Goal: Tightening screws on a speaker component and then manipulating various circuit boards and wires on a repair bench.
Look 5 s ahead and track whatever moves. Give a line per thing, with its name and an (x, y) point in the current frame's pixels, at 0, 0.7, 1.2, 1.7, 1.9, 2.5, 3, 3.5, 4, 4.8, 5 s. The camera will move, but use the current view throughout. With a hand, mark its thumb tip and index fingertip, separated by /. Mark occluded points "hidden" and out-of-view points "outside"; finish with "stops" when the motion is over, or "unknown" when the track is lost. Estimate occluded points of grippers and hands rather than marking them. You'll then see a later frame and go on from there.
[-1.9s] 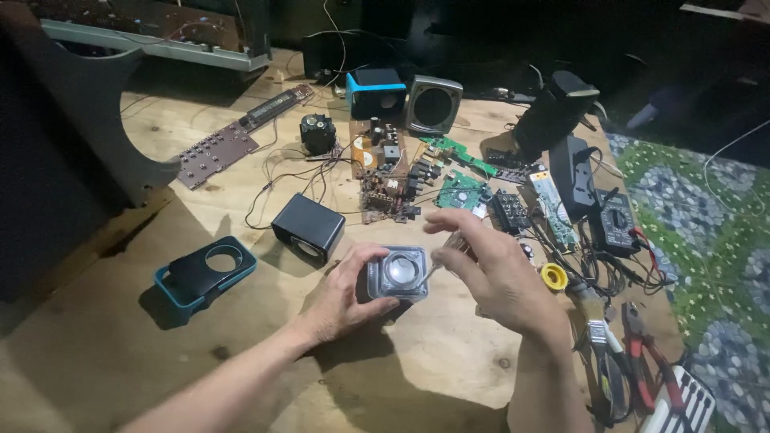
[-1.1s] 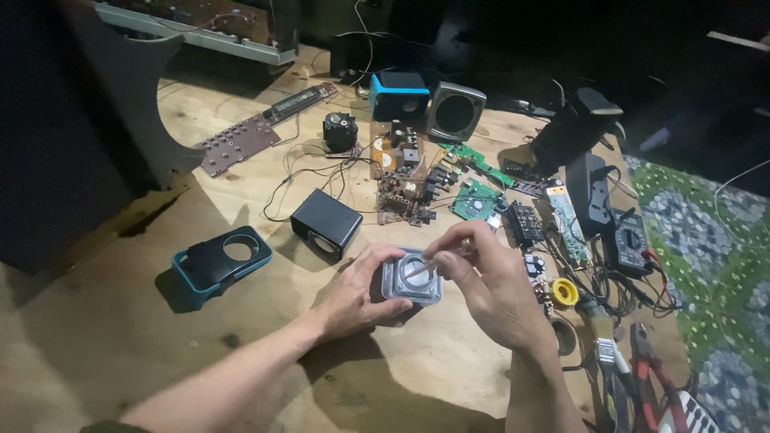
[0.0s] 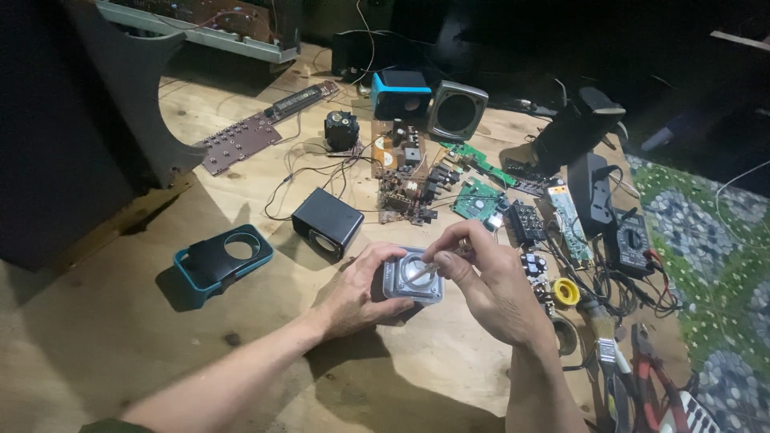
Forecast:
left hand: (412, 306)/(405, 252) (411, 308)/(404, 253) (412, 307)/(405, 252) (410, 308)/(405, 253) (413, 306)/(405, 253) (411, 308)/(406, 254) (412, 308)/(407, 254) (413, 310)/(408, 260) (409, 307)/(403, 266) stops
right hand: (438, 254)/(435, 249) (436, 255)/(431, 249) (430, 268)/(418, 239) (440, 263)/(425, 218) (425, 255)/(429, 230) (439, 261)/(420, 225) (441, 269)/(416, 238) (424, 244)/(430, 232) (435, 240)/(437, 229) (415, 246)/(429, 242) (407, 260)/(408, 230)

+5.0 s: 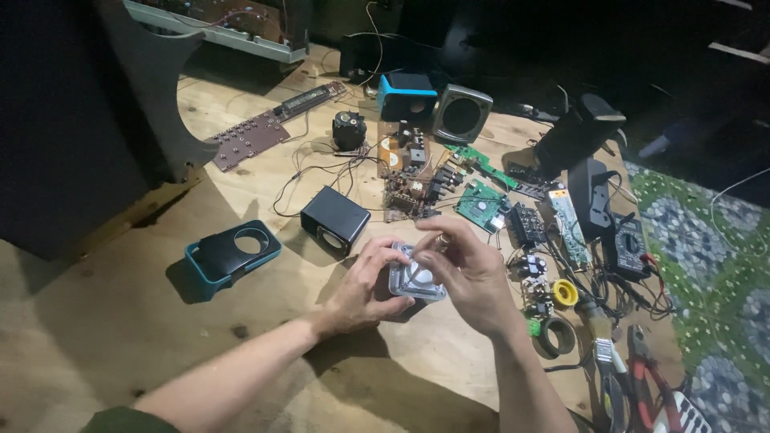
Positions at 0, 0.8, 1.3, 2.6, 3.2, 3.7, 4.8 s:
small speaker with silver face: (416, 274) (417, 274) (415, 282) (404, 291) (403, 292) (389, 300) (436, 282)
left hand: (415, 303)/(408, 263) (414, 303)/(408, 263) (416, 309)/(412, 265) (423, 324)/(408, 258) (429, 333)/(414, 262) (425, 321)/(404, 275) (366, 248)/(399, 287)
right hand: (416, 256)/(417, 227) (425, 245)/(417, 221) (440, 235)/(434, 228) (425, 256)/(415, 297) (429, 239)/(427, 285) (412, 268)/(403, 294) (393, 271)/(391, 299)

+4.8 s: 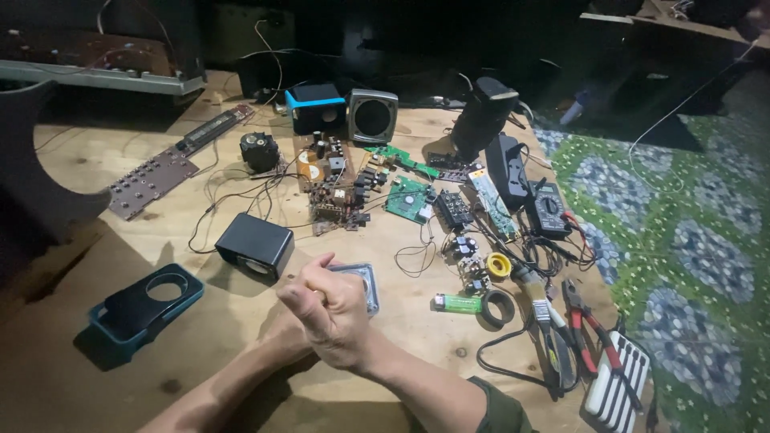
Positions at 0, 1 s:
small speaker with silver face: (360, 286) (325, 296)
left hand: (283, 269)/(321, 301) (350, 327)/(325, 256)
right hand: (291, 288)/(305, 316) (321, 242)/(319, 280)

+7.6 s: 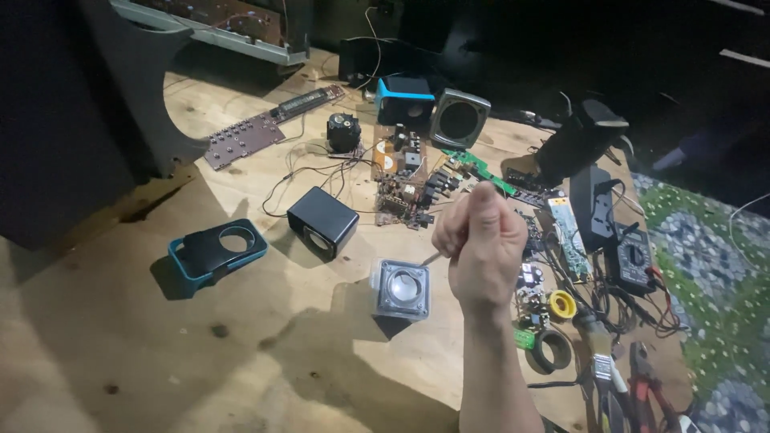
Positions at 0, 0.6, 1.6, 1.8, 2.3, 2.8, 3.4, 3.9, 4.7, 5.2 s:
small speaker with silver face: (403, 291) (391, 290) (384, 287) (383, 288) (382, 288) (380, 286) (386, 287) (391, 286) stops
thin screwdriver: (434, 256) (406, 257) (388, 256) (387, 256) (388, 257) (400, 253) (416, 247) (438, 260) (433, 260) (429, 262)
left hand: (299, 430)/outside (392, 328)/(381, 240) (392, 322)/(387, 255) (392, 321)/(388, 256) (390, 322)/(388, 256) (389, 323)/(384, 257) (392, 322)/(387, 252) stops
right hand: (497, 187)/(458, 236) (454, 190)/(434, 242) (427, 196)/(415, 243) (425, 197)/(417, 242) (413, 214)/(419, 252) (391, 219)/(406, 259) (489, 185)/(457, 235) (496, 193)/(474, 239) (476, 196)/(463, 244) (459, 199)/(452, 249)

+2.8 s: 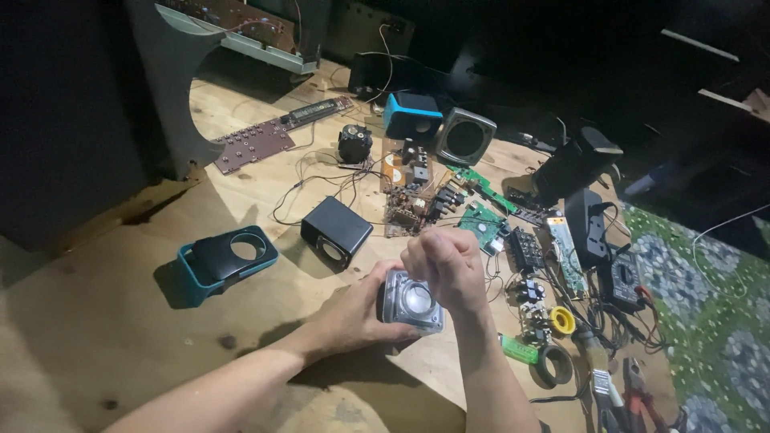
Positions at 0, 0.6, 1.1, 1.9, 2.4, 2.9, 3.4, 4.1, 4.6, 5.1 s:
thin screwdriver: (436, 268) (452, 263) (468, 277) (463, 276) (458, 278) (457, 281) (462, 277) (462, 280) stops
left hand: (413, 337)/(405, 270) (413, 337)/(405, 266) (410, 341)/(406, 263) (410, 342)/(405, 265) (412, 342)/(408, 265) (412, 341)/(408, 266) (409, 341)/(408, 268) (409, 341)/(407, 267) (409, 337)/(405, 252) (405, 334)/(405, 249)
right hand: (427, 234)/(437, 274) (527, 207)/(494, 253) (526, 213)/(504, 257) (506, 215)/(492, 261) (490, 218)/(480, 265) (483, 229)/(482, 270) (510, 225)/(502, 265) (494, 227)/(492, 268) (498, 230)/(496, 268) (482, 241)/(488, 277)

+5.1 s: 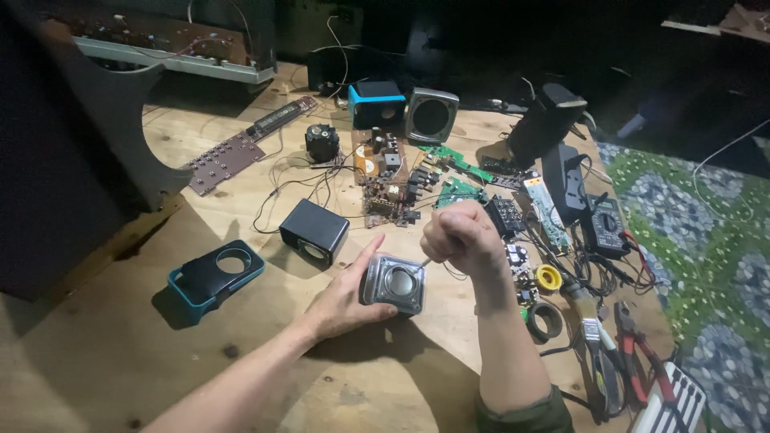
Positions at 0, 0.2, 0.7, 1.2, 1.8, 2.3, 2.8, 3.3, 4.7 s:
thin screwdriver: (427, 262) (424, 262) (435, 255) (435, 253) (425, 239) stops
left hand: (393, 316)/(382, 236) (392, 317)/(381, 236) (392, 319)/(384, 242) (393, 319)/(386, 245) (398, 307)/(371, 249) (401, 307)/(375, 242) (402, 302)/(387, 253) (402, 302)/(384, 255) (400, 310)/(373, 248)
right hand: (442, 218)/(456, 251) (428, 220)/(447, 250) (484, 185)/(459, 236) (482, 182)/(462, 230) (410, 235)/(412, 246) (406, 237)/(411, 249) (420, 246)/(412, 249) (423, 254)/(406, 250) (416, 254)/(409, 251)

